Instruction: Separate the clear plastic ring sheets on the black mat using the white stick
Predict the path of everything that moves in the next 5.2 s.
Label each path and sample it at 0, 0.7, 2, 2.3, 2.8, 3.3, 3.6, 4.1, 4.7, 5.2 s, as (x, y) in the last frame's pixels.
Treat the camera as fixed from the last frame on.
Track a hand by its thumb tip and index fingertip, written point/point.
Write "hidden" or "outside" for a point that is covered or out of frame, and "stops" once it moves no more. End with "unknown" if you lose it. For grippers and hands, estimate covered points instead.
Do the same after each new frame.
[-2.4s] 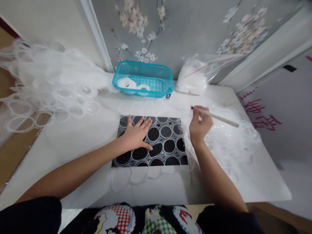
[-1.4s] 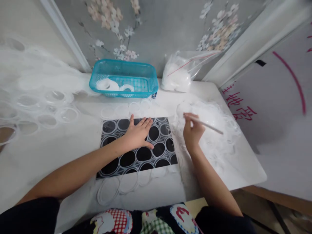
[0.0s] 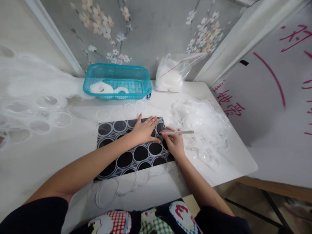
white stick: (178, 133) (207, 122) (152, 140) (152, 140) (152, 141) (149, 136) (150, 139) (150, 140) (151, 141) (180, 110)
left hand: (161, 141)/(161, 120) (159, 141)/(157, 117) (137, 146)/(136, 123) (134, 150)/(134, 127) stops
right hand: (162, 133)/(160, 134) (183, 116)/(176, 115) (142, 138)/(138, 139) (136, 142)/(134, 142) (136, 143)/(134, 143) (134, 142)/(131, 144) (134, 143)/(132, 145) (135, 144)/(132, 145) (135, 143)/(133, 144) (154, 116)/(149, 116)

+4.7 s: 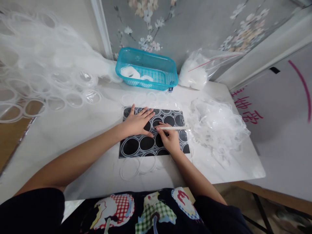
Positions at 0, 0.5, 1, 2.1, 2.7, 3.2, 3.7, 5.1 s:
white stick: (174, 128) (213, 102) (164, 129) (199, 97) (144, 124) (144, 126) (182, 79) (195, 112)
thin clear plastic ring: hidden hidden hidden hidden hidden hidden (161, 90) (175, 117)
right hand: (158, 128)/(155, 129) (183, 105)/(176, 105) (148, 129)/(144, 131) (173, 99)/(167, 99) (131, 135)/(129, 136) (131, 136)/(129, 137) (154, 83)/(146, 87) (184, 111)/(179, 112)

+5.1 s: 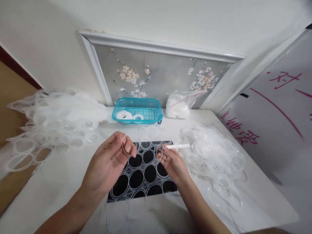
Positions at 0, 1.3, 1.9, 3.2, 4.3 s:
white stick: (175, 146) (146, 148) (144, 151) (172, 129) (184, 129)
thin clear plastic ring: (159, 152) (111, 167) (110, 170) (159, 135) (103, 126)
left hand: (125, 139)/(123, 149) (99, 162)/(87, 169) (99, 164)/(86, 170) (190, 166)/(201, 163) (108, 135)/(108, 136)
right hand: (165, 147)/(163, 147) (147, 153)/(143, 155) (142, 158)/(139, 163) (160, 125)/(158, 128) (172, 134)/(168, 137)

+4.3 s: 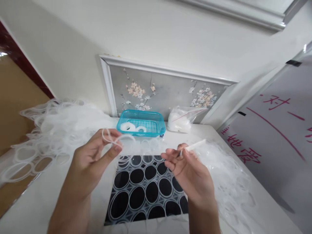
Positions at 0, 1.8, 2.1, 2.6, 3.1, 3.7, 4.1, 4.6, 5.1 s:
white stick: (194, 146) (188, 166) (186, 165) (192, 173) (193, 174) (193, 168) (202, 165) (205, 165) (227, 155)
thin clear plastic ring: (118, 138) (152, 175) (154, 169) (149, 171) (151, 173) (150, 175) (129, 136) (116, 128) hidden
right hand: (182, 150)/(179, 152) (192, 169)/(185, 175) (187, 175)/(181, 178) (157, 198)/(153, 194) (162, 189)/(159, 190) (170, 176)/(166, 179) (174, 168)/(171, 167) (176, 166)/(172, 167) (196, 156)/(190, 158)

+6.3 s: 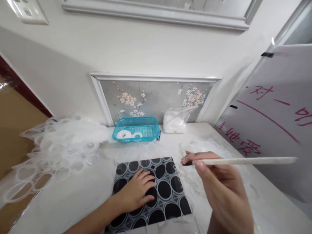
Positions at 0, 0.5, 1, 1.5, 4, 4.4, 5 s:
white stick: (241, 161) (222, 217) (188, 195) (163, 179) hidden (178, 183) (195, 190)
clear plastic ring sheet with open holes: (149, 189) (149, 189) (133, 193) (132, 173) hidden hidden hidden
clear plastic ring sheet with filmy circles: hidden hidden hidden hidden hidden (137, 183) (142, 190)
left hand: (155, 199)/(158, 186) (176, 205)/(178, 204) (169, 151)/(173, 146) (136, 125)/(138, 123) unknown
right hand: (197, 163)/(192, 163) (198, 211)/(193, 206) unknown

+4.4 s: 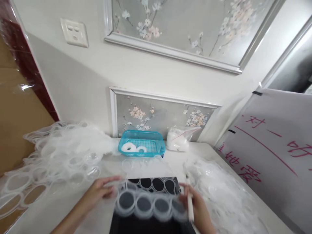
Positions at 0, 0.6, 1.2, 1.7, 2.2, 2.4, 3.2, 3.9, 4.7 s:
white stick: (190, 207) (209, 217) (168, 208) (145, 197) (144, 201) (143, 202) outside (165, 207) outside
clear plastic ring sheet with filmy circles: (150, 201) (155, 210) (152, 220) stops
left hand: (118, 183)/(121, 177) (123, 214)/(127, 197) (123, 226)/(132, 218) outside outside outside outside/(130, 233) outside/(139, 232) outside
right hand: (179, 193)/(183, 195) (196, 202)/(203, 208) (156, 197)/(147, 204) (144, 192)/(136, 189) (136, 202)/(134, 214) (135, 201)/(133, 210) (129, 225)/(122, 225) (148, 212)/(145, 211) (146, 216)/(140, 216)

